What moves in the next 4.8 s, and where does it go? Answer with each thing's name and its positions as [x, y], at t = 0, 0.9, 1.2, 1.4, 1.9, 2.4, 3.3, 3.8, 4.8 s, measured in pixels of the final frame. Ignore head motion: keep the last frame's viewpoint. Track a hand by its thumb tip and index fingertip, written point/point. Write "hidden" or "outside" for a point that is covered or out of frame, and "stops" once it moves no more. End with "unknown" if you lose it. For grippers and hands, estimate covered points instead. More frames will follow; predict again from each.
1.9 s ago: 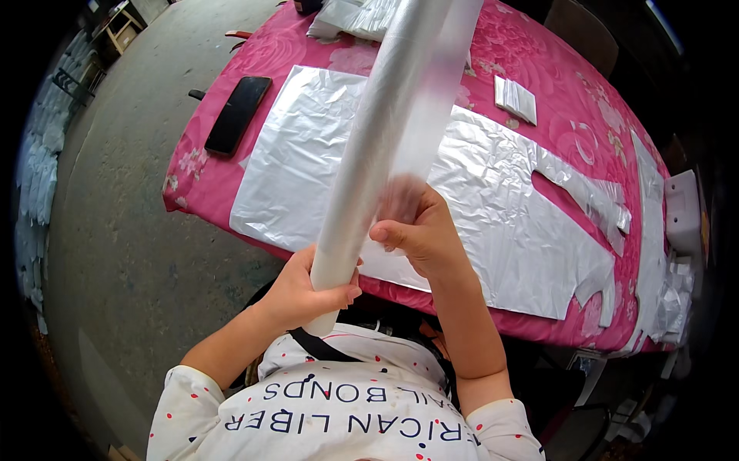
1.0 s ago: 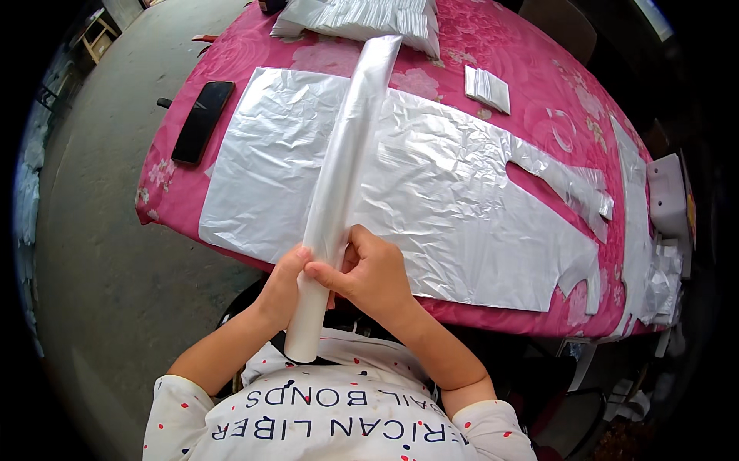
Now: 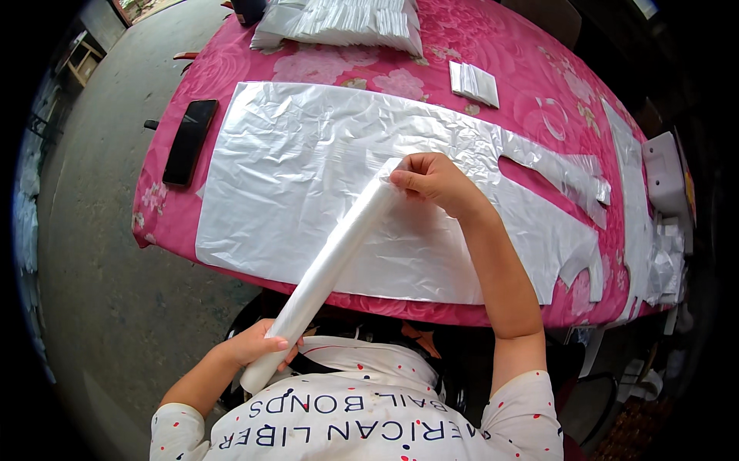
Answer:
white plastic tube: [327, 271] [388, 298] [416, 265] [413, 270] [413, 252] [472, 206] [413, 137] [415, 130] [415, 130]
translucent plastic bag: [335, 259] [414, 211] [411, 199] [409, 201] [411, 201] [393, 218] [394, 216] [395, 219] [399, 193]
left hand: [288, 345]/[300, 345] [305, 313]/[310, 282] [380, 290]/[395, 270] [371, 311]/[388, 292] [367, 319]/[399, 283] [383, 331]/[406, 290] [381, 317]/[409, 296] [367, 315]/[398, 295] [388, 266]/[397, 217]
right hand: [391, 175]/[395, 184] [476, 136]/[476, 144] [446, 132]/[451, 139] [443, 135]/[448, 143] [462, 119]/[469, 112] [469, 221]/[477, 185] [407, 145]/[394, 116] [412, 262]/[389, 244] [407, 215]/[416, 235]

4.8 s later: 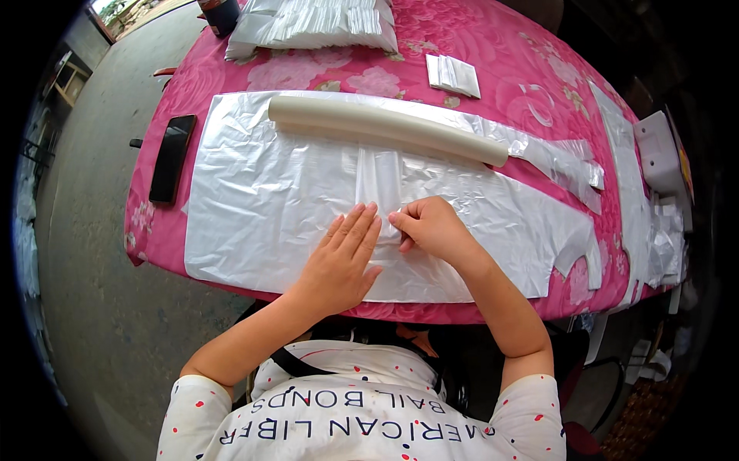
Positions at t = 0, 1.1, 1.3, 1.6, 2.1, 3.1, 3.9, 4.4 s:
translucent plastic bag: [380, 194] [384, 202] [377, 238] [378, 228] [376, 218] [380, 217] [294, 292] [386, 156]
left hand: [374, 268]/[378, 219] [361, 248]/[378, 223] [352, 283]/[377, 263] [356, 269]/[368, 237] [361, 225]/[334, 182] [398, 257]/[374, 188] [297, 335]/[302, 330] [303, 330]/[303, 314]
right hand: [390, 215]/[401, 235] [410, 233]/[387, 213] [399, 268]/[385, 260] [401, 252]/[395, 244] [390, 218]/[401, 238] [407, 246]/[419, 238] [277, 341]/[266, 313] [404, 158]/[405, 153]

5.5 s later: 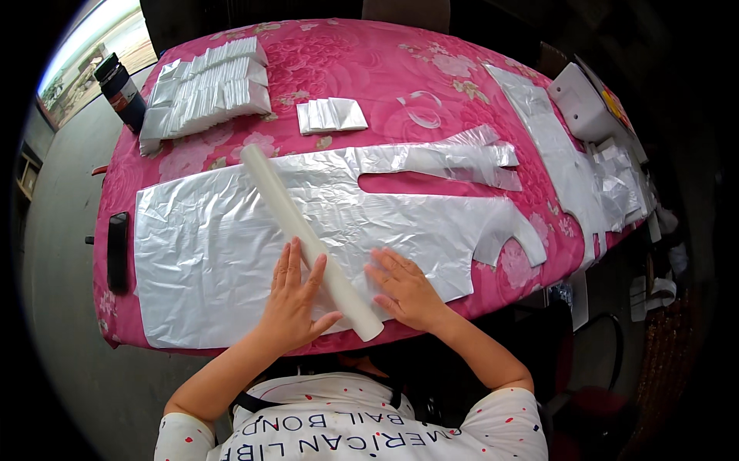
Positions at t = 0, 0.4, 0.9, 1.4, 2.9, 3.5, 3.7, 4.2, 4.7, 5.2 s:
white plastic tube: [305, 242] [346, 258] [356, 258] [355, 255] [361, 272] stops
translucent plastic bag: [329, 236] [348, 238] [363, 238] [329, 248] [299, 247] [297, 239] [298, 238] [296, 242] [262, 242] [223, 253]
left hand: [339, 313]/[323, 257] [384, 338]/[375, 295] [391, 340]/[381, 300] [360, 300]/[363, 289] [343, 276]/[338, 234] [344, 279]/[339, 236] [340, 280]/[336, 236] [347, 278]/[338, 236] [354, 275]/[347, 234] [308, 201]/[315, 189]
right hand: [375, 297]/[370, 266] [496, 235]/[501, 215] [518, 225]/[522, 224] [353, 345]/[352, 322] [368, 350]/[388, 342] [369, 156]/[362, 156] [422, 136]/[413, 131] [508, 93]/[494, 78] [168, 277]/[163, 253] [286, 296]/[275, 258]

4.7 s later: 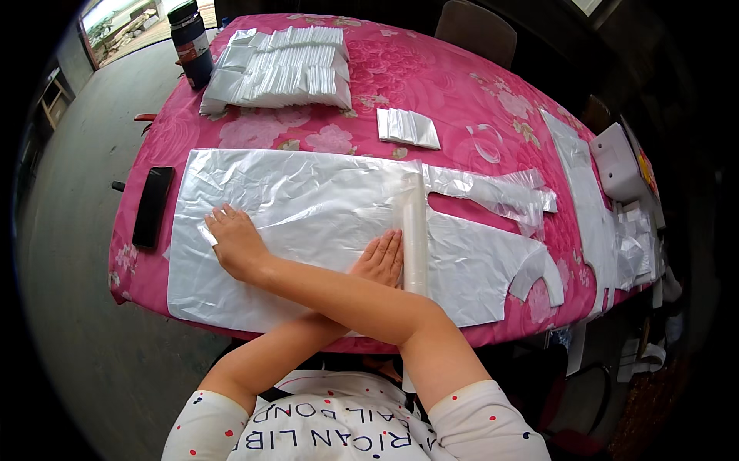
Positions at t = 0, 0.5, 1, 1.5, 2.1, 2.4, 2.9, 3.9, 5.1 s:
white plastic tube: [415, 274] [415, 274] [403, 274] [261, 277] [197, 251] [190, 267] [224, 246] [255, 268] [294, 329]
translucent plastic bag: [318, 230] [290, 235] [304, 237] [249, 251] [205, 231] [192, 243] [227, 213] [258, 239] [303, 314]
left hand: [397, 280]/[400, 240] [376, 202]/[379, 190] [361, 182]/[370, 191] [178, 294]/[196, 285] [216, 353]/[192, 324] [220, 368]/[212, 339] [257, 372]/[260, 350] [274, 376]/[283, 354] [273, 382]/[286, 381]
right hand: [205, 245]/[204, 219] [349, 291]/[346, 252] [410, 297]/[408, 256] [273, 301]/[256, 275] [169, 267]/[165, 243] [183, 244]/[196, 196] [202, 238]/[215, 208] [239, 249]/[251, 219] [351, 239]/[352, 246]

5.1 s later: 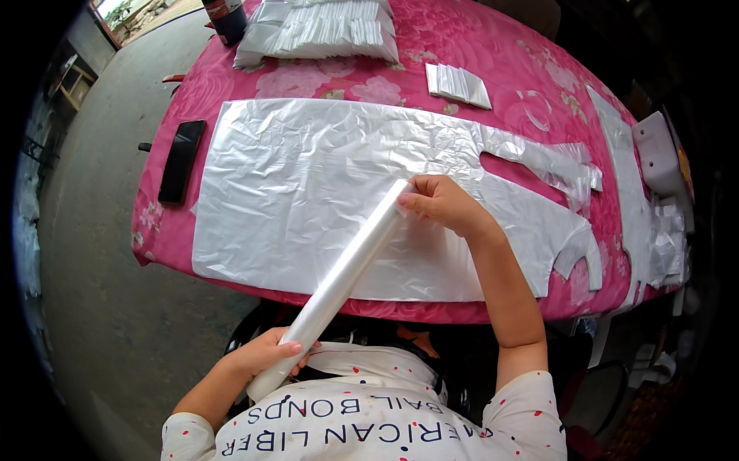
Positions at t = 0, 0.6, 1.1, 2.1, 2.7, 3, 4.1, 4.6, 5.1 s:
white plastic tube: [331, 290] [304, 335] [375, 259] [424, 218] [401, 259] [396, 156] [402, 135] stops
translucent plastic bag: [344, 273] [454, 202] [396, 212] [379, 227] [385, 219] [385, 222] [384, 238] [390, 199] [389, 199]
left hand: [303, 347]/[316, 347] [268, 376]/[276, 364] [350, 279]/[362, 251] [380, 339]/[390, 293] [370, 316]/[398, 299] [371, 317]/[402, 302] [364, 287]/[377, 253] [386, 267]/[385, 218] [385, 265]/[384, 217]
right hand: [401, 195]/[401, 203] [513, 146]/[514, 152] [440, 138]/[442, 144] [432, 235]/[433, 201] [412, 273]/[399, 244] [398, 168]/[391, 141] [404, 271]/[397, 253] [399, 222]/[406, 236] [399, 239]/[403, 206]

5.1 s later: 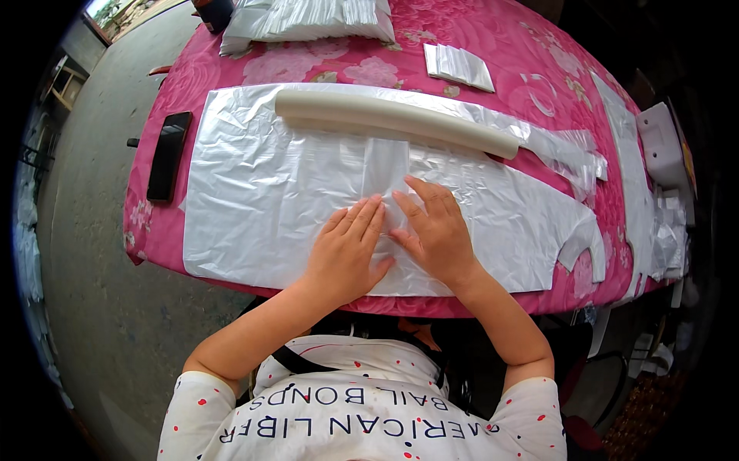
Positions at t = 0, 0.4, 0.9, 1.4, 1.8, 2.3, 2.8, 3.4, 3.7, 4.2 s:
translucent plastic bag: [387, 188] [389, 190] [376, 223] [374, 210] [376, 208] [384, 210] [372, 211] [377, 220] [316, 275] [333, 275]
left hand: [383, 257]/[381, 206] [368, 237]/[381, 212] [359, 268]/[368, 242] [353, 223]/[334, 178] [400, 243]/[387, 184] [406, 255]/[378, 180] [374, 301]/[376, 243] [323, 334]/[334, 312] [303, 321]/[310, 313] [307, 326]/[304, 302]
right hand: [398, 230]/[402, 195] [413, 217]/[395, 197] [401, 249]/[393, 240] [392, 213]/[401, 230] [394, 211]/[402, 228] [398, 239]/[414, 238] [401, 240]/[421, 242] [377, 234]/[387, 216] [287, 296]/[284, 248] [364, 267]/[363, 261]

